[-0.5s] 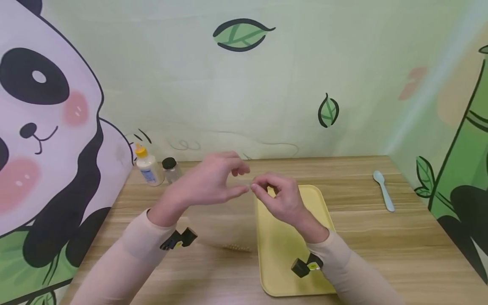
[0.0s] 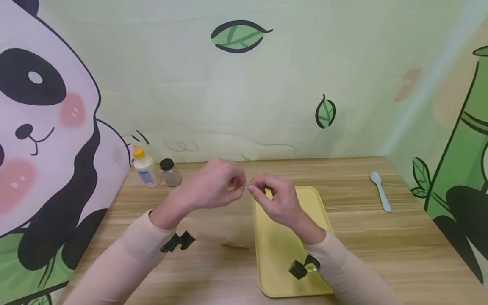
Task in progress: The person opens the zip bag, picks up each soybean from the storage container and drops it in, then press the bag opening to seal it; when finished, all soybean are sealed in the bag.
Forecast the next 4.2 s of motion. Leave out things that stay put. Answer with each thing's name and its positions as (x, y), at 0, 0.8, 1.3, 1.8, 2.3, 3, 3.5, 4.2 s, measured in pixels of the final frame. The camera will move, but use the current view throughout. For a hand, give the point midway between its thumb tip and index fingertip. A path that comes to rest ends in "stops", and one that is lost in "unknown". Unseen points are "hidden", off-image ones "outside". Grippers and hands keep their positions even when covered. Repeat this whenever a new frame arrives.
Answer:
clear zip bag with soybeans: (221, 219) (222, 220) (221, 219) (210, 254) (207, 266) (219, 245) (220, 239) (222, 238)
left hand: (238, 186) (210, 188) (188, 191) (172, 209) (169, 222) (193, 197) (198, 195) (200, 196)
right hand: (247, 186) (255, 187) (260, 186) (259, 204) (254, 219) (247, 199) stops

